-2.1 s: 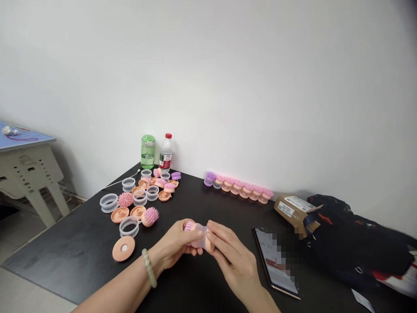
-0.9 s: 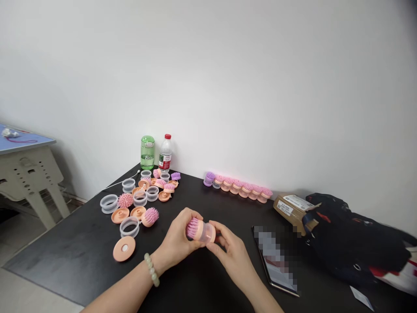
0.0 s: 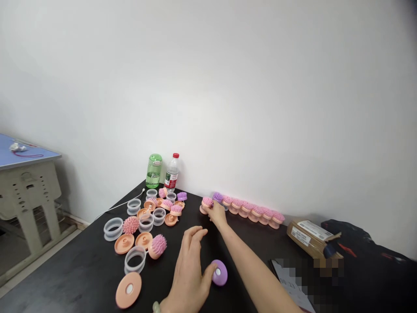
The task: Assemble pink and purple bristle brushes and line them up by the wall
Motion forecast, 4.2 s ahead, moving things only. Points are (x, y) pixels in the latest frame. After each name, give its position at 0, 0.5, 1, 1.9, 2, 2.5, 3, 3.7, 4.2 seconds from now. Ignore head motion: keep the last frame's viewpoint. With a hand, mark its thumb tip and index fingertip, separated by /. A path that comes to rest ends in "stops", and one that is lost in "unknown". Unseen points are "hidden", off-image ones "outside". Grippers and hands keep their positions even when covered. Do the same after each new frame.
pink bristle brush head: (176, 210) (176, 210) (179, 209) (217, 246) (228, 266) (258, 263) (248, 278) (245, 288) (254, 277)
clear plastic ring body: (159, 217) (159, 217) (159, 217) (203, 232) (210, 247) (228, 267) (233, 271) (230, 279) (237, 270)
left hand: (206, 263)/(208, 231) (212, 277)/(219, 253) (218, 275)/(224, 269) (205, 250)/(198, 226) (217, 259)/(212, 237) (242, 285)/(229, 261) (248, 291)/(235, 266) (236, 260)/(234, 278) (238, 270)/(230, 245)
right hand: (205, 205)/(208, 204) (186, 205)/(187, 204) (178, 215)/(175, 205) (214, 252)/(207, 241) (226, 275)/(215, 261) (254, 267)/(251, 245) (241, 289)/(245, 256) (244, 294)/(237, 284) (243, 285)/(244, 264)

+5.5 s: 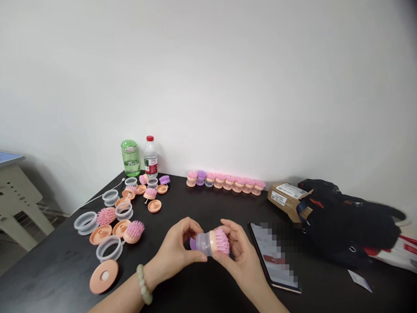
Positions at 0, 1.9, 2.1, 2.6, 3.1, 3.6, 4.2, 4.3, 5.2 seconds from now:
pink bristle brush head: (220, 243) (144, 192) (165, 204) (187, 221) (189, 227) (188, 234) stops
clear plastic ring body: (204, 243) (157, 197) (176, 211) (199, 230) (202, 235) (202, 240) (200, 244) (199, 245) (204, 240)
peach round base cap: (154, 206) hidden (188, 215) (205, 234) (209, 240) (211, 244) (209, 248) (209, 249) (212, 242)
left hand: (214, 261)/(203, 239) (152, 193)/(147, 189) (172, 208)/(167, 199) (199, 235)/(189, 220) (204, 243)/(192, 225) (206, 252)/(195, 227) (207, 246)/(201, 240) (207, 243)/(201, 243) (208, 259)/(197, 229)
right hand: (213, 250)/(221, 223) (156, 208)/(158, 203) (183, 221)/(178, 215) (198, 244)/(203, 222) (196, 247)/(208, 233) (203, 254)/(209, 232) (215, 250)/(202, 245) (216, 251)/(200, 250) (205, 262)/(209, 233)

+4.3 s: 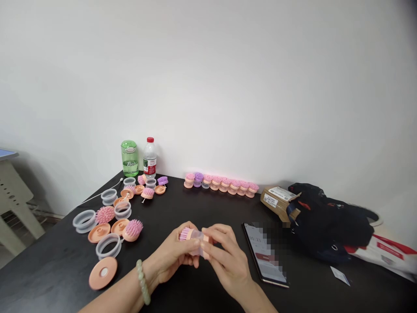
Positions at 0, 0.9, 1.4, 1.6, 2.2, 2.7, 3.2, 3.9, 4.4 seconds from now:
pink bristle brush head: (186, 235) (188, 233) (189, 233) (184, 223) (180, 212) (179, 192) (178, 175) stops
clear plastic ring body: (197, 242) (201, 237) (202, 235) (194, 230) (178, 220) (177, 198) (177, 189) (178, 178) (178, 178)
peach round base cap: (206, 245) (209, 239) (208, 236) (197, 232) (176, 224) (176, 201) (177, 192) (177, 181) (177, 181)
clear plastic ring body: (150, 183) (150, 183) (150, 183) (150, 183) (150, 183) (150, 183) (150, 183) (163, 206) (170, 212)
left hand: (205, 239)/(199, 240) (205, 254)/(195, 227) (201, 248)/(196, 226) (180, 228)/(185, 208) (168, 227)/(172, 203) (167, 220)/(164, 201) (172, 226)/(170, 205) (167, 222)/(163, 204) (170, 230)/(173, 209)
right hand: (212, 247)/(199, 245) (203, 256)/(207, 231) (201, 244)/(202, 229) (204, 241)/(203, 222) (198, 239)/(193, 229) (178, 212)/(173, 200) (169, 187)/(170, 182) (165, 204)/(163, 208) (157, 186)/(157, 180)

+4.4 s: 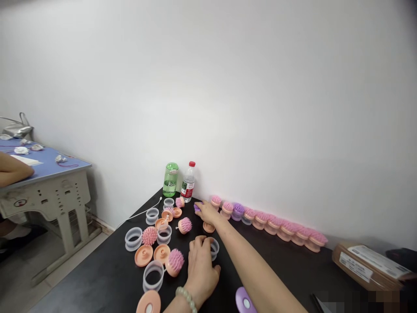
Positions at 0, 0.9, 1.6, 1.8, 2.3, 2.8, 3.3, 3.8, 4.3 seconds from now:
purple bristle brush head: (197, 209) (263, 291) outside outside outside (285, 305) (254, 282) (228, 261) (249, 296)
clear plastic ring body: (212, 248) (243, 287) (260, 301) (255, 306) (267, 306) (265, 298) (243, 287) (244, 270) (269, 301)
purple round base cap: (246, 302) (246, 302) (246, 302) (246, 302) (246, 302) (246, 302) (246, 302) (263, 293) (287, 301)
left hand: (212, 271)/(215, 243) outside/(245, 279) (269, 294)/(261, 284) (258, 273)/(254, 301) outside/(279, 308) outside/(258, 282) (256, 300)/(254, 273) (245, 265)/(230, 252) (263, 302)/(252, 289)
right hand: (194, 210)/(194, 203) (261, 307)/(269, 291) outside/(276, 299) outside (280, 305)/(268, 305) (275, 312)/(274, 283) (264, 305)/(264, 274) (261, 301)/(253, 271) outside/(279, 277)

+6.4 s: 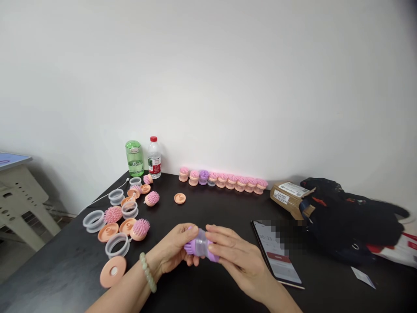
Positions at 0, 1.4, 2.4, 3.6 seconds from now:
purple bristle brush head: (191, 246) (203, 239) (195, 233) (197, 233)
clear plastic ring body: (201, 244) (216, 243) (207, 234) (211, 234)
purple round base cap: (212, 251) (223, 244) (215, 235) (217, 235)
left hand: (201, 225)/(201, 241) (211, 251)/(216, 235) (205, 227)/(201, 232) (212, 246)/(205, 226)
right hand: (220, 254)/(205, 248) (219, 225)/(215, 245) (215, 244)/(211, 220) (220, 231)/(212, 218)

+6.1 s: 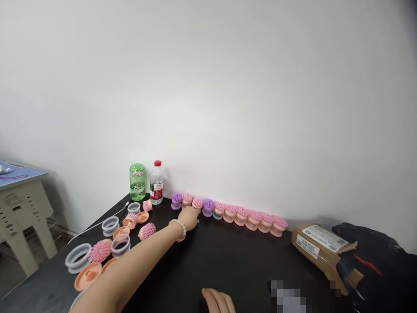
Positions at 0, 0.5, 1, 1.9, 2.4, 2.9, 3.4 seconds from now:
pink bristle brush head: (147, 231) (148, 233) (148, 234) (212, 298) (209, 301) (208, 303) (230, 294)
clear plastic ring body: (91, 307) (91, 307) (91, 307) (91, 307) (91, 307) (135, 286) (191, 287)
pink bristle brush head: (113, 292) (113, 292) (113, 292) (113, 292) (113, 292) (142, 266) (164, 255)
left hand: (204, 218)/(203, 212) (186, 217)/(187, 209) (145, 246)/(154, 231) (192, 266)/(192, 241) (82, 292)/(99, 277) (132, 296)/(144, 271) (186, 303)/(193, 271)

